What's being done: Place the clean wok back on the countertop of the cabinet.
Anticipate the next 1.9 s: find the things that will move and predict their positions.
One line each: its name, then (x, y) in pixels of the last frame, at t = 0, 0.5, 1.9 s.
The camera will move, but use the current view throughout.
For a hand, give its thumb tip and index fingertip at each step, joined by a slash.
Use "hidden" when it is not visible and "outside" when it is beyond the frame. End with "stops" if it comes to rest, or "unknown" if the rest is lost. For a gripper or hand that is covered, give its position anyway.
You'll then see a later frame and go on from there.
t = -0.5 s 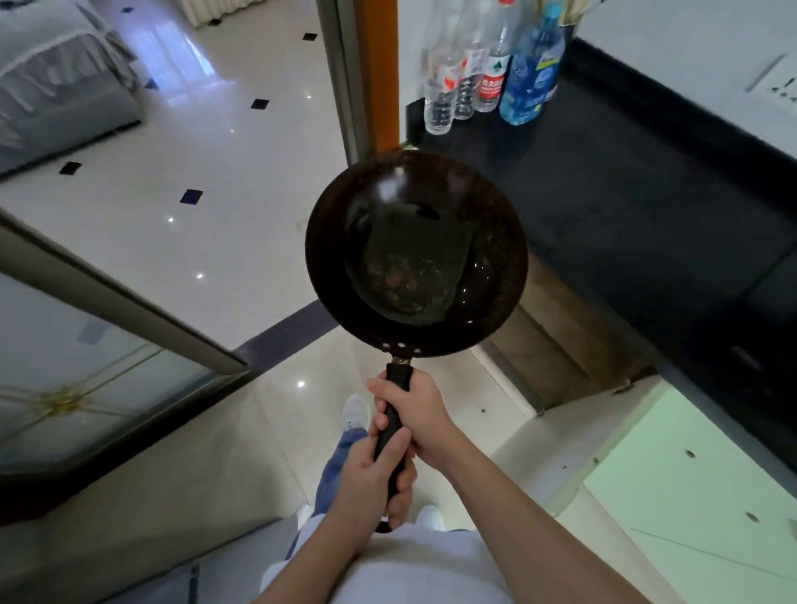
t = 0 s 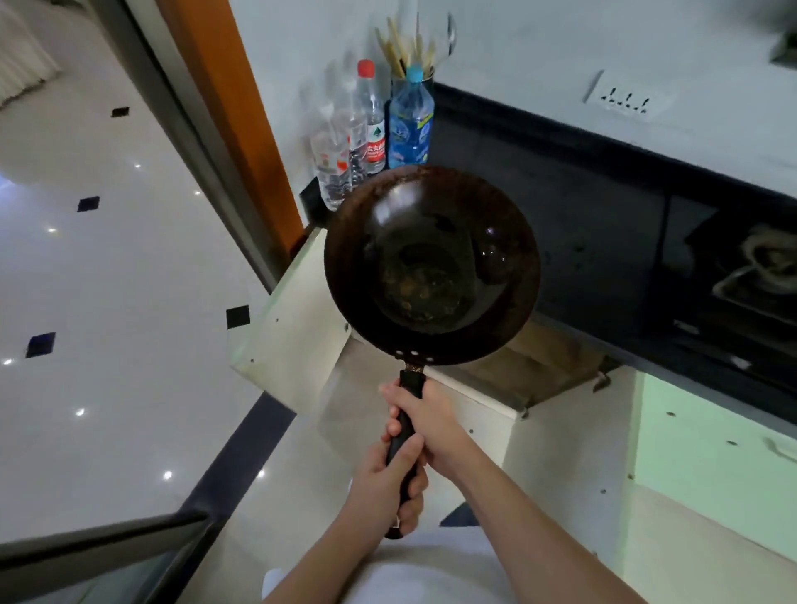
dark round wok with black handle: (431, 266) (537, 238) (590, 168)
left hand: (420, 440)/(419, 460) (465, 369)/(457, 390) (533, 242)/(520, 261)
right hand: (380, 390)/(389, 396) (446, 326)/(451, 339) (511, 226)/(517, 232)

